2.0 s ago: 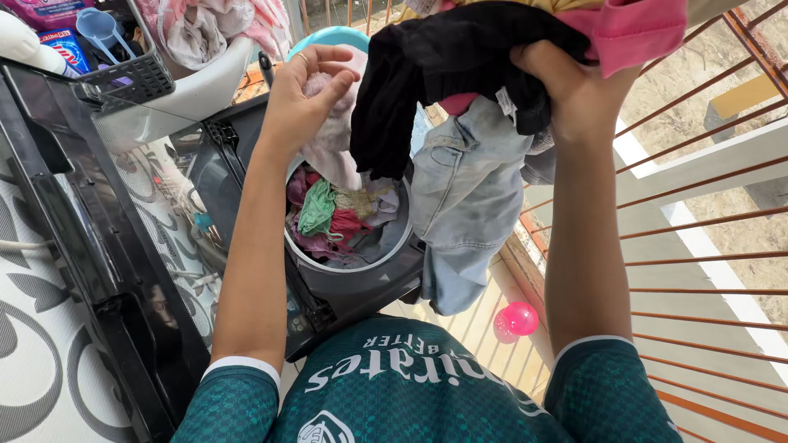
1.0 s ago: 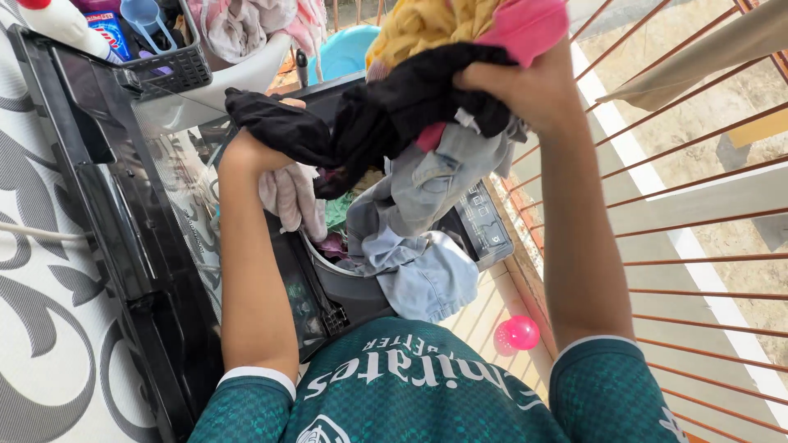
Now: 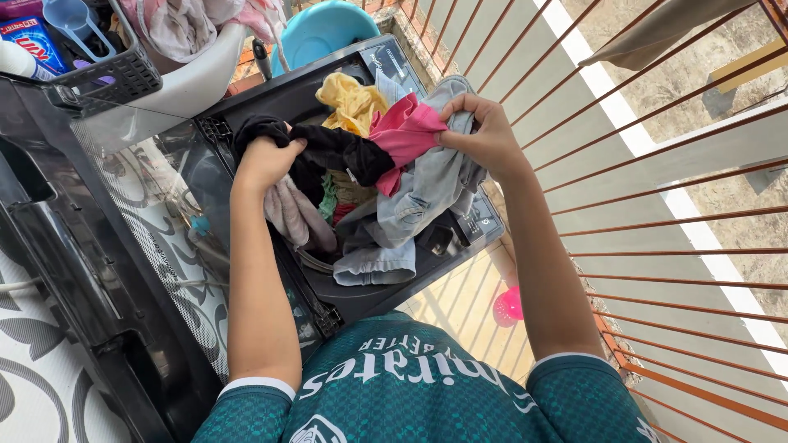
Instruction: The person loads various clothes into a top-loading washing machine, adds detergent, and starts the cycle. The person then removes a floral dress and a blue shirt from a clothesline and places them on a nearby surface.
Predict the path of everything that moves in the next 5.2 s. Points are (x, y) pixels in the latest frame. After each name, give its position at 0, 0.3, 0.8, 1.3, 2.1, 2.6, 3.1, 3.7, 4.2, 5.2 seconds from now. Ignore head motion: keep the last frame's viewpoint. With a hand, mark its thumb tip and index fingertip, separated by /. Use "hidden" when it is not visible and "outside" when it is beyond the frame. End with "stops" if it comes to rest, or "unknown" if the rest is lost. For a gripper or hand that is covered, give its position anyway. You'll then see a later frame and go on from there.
light blue jeans: (412, 203) (404, 184) (367, 151) (268, 140) (319, 133) (375, 149) (356, 140) (358, 146) (383, 146) (348, 121)
black garment: (330, 148) (302, 160) hidden hidden hidden hidden hidden hidden hidden hidden
bright pink garment: (404, 133) (326, 218) stops
pale pink striped towel: (295, 215) (305, 222) (307, 227) (176, 245) (142, 336) hidden hidden outside (181, 31) (181, 31)
grey underwear: (468, 185) (463, 184) (427, 150) (407, 140) (411, 192) (432, 177) (423, 160) (416, 167) (457, 150) (450, 119)
left hand: (300, 140)/(288, 136) (324, 175)/(289, 175) (358, 140)/(353, 122) (206, 86)/(195, 47) (332, 96)/(329, 74) unknown
right hand: (437, 139)/(445, 123) (427, 135)/(435, 125) (418, 72)/(409, 62) (436, 59)/(424, 70) (373, 169)/(375, 108) (410, 97)/(408, 90) (397, 94)/(397, 86) (391, 104)/(389, 95) (448, 116)/(435, 93) (429, 29)/(434, 3)

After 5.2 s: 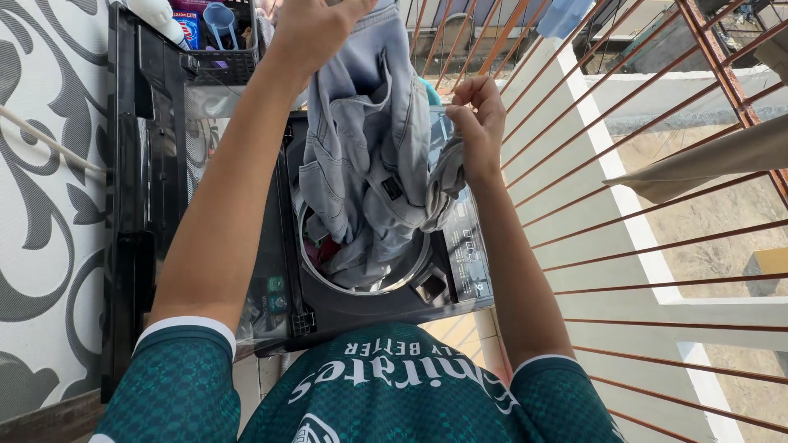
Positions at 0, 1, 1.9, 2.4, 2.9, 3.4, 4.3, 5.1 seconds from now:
light blue jeans: (367, 154) (361, 194) (379, 214) (381, 205) (405, 164) (374, 209) (383, 171) (355, 181)
grey underwear: (446, 178) (453, 224) hidden hidden hidden hidden hidden hidden
left hand: (370, 5)/(359, 3) (389, 125)/(414, 116) (431, 157)/(464, 155) (424, 117)/(440, 95) (374, 126)/(361, 132) (443, 89)/(409, 103) (384, 143)/(380, 107) (407, 71)/(380, 78)
right hand: (449, 108)/(459, 92) (485, 195)/(484, 187) (387, 209)/(385, 192) (398, 180)/(387, 175) (502, 44)/(492, 30) (368, 165)/(357, 146) (411, 89)/(400, 84) (375, 136)/(357, 119)

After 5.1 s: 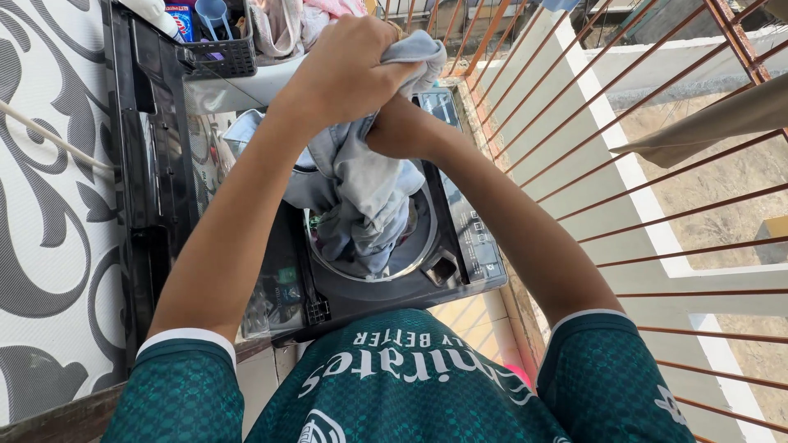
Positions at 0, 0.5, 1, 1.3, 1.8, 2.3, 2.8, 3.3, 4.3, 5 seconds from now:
light blue jeans: (363, 172) (401, 192) (359, 142) (359, 153) (367, 195) (366, 188) (377, 181) (372, 164) (445, 158) (403, 199)
left hand: (415, 57)/(386, 66) (450, 85)/(427, 101) (342, 1)/(333, 36) (368, 68)/(332, 49) (380, 139)/(372, 132) (414, 174)/(415, 168) (414, 180)/(415, 173) (373, 96)/(370, 81) (384, 186)/(383, 178) (482, 151)/(499, 121)
right hand: (380, 125)/(360, 108) (380, 145)/(361, 139) (410, 180)/(405, 178) (401, 142)/(393, 150) (392, 171)/(383, 169) (382, 205)/(380, 180) (396, 179)/(395, 163) (399, 178)/(394, 165) unknown

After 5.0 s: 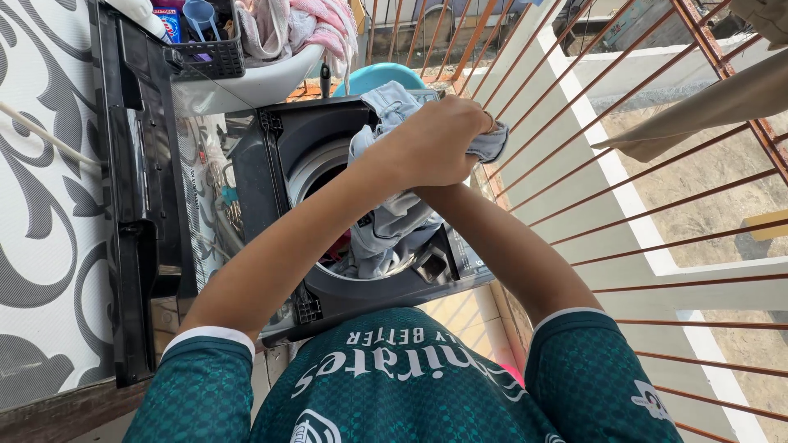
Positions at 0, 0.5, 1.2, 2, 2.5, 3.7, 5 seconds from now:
light blue jeans: (394, 203) (395, 167) (382, 198) (403, 149) (319, 144) (361, 147) (377, 179)
left hand: (467, 153)/(482, 124) (382, 136)/(371, 137) (433, 117)/(423, 108) (392, 85)/(387, 75) unknown
right hand: (425, 126)/(397, 113) (396, 181)/(387, 180) (395, 173)/(393, 153) (469, 59)/(470, 38) (377, 97)/(352, 84) (394, 185)/(392, 182) (399, 129)/(391, 118)

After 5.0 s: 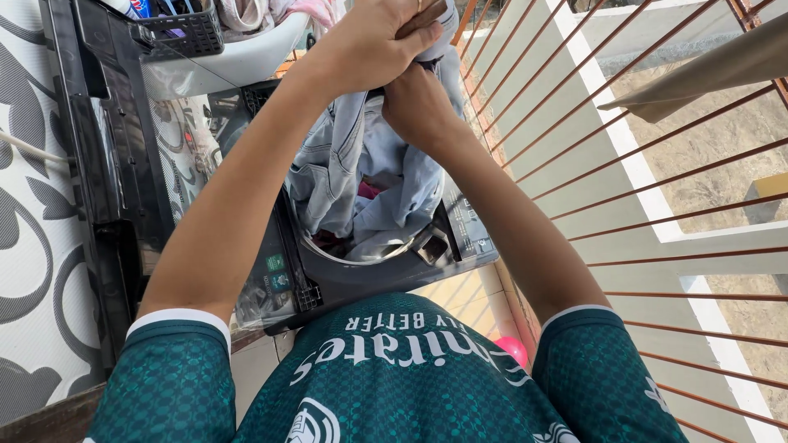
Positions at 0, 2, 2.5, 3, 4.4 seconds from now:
light blue jeans: (369, 160) (394, 106) (415, 122) (372, 184) (387, 198)
left hand: (441, 37)/(440, 20) (319, 176)/(311, 135) (342, 207)/(332, 153) (363, 240)/(361, 208) (392, 116)/(386, 123)

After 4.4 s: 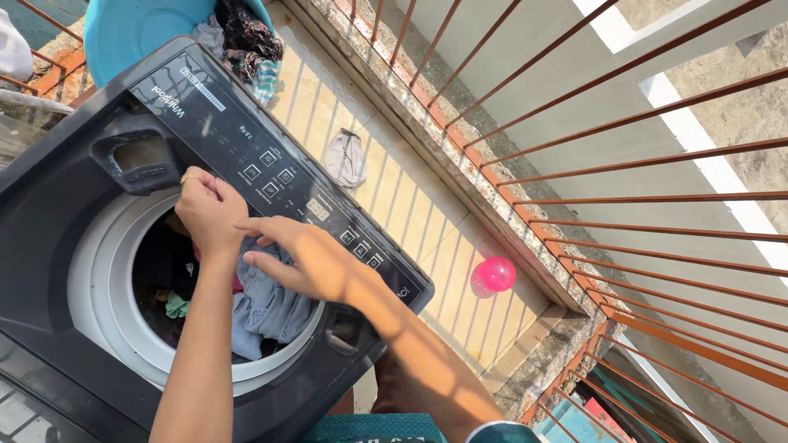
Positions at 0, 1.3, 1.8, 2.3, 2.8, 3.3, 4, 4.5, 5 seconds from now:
grey underwear: (346, 159) (346, 159) (408, 149) (434, 152) (506, 214) (420, 249) (57, 275) (3, 247) (272, 290)
left hand: (223, 174)/(217, 189) (433, 199)/(427, 195) (416, 167)/(410, 167) (446, 167)/(447, 170) (497, 224)/(486, 203) (480, 269)/(456, 236) (211, 265)/(157, 254) (16, 270)/outside (261, 304)/(250, 298)
right hand: (259, 259)/(249, 223) (472, 192)/(468, 186) (482, 208)/(481, 202) (463, 153)/(450, 139) (521, 198)/(503, 187) (454, 237)/(460, 234) (51, 371)/outside outside (262, 274)/(265, 258)

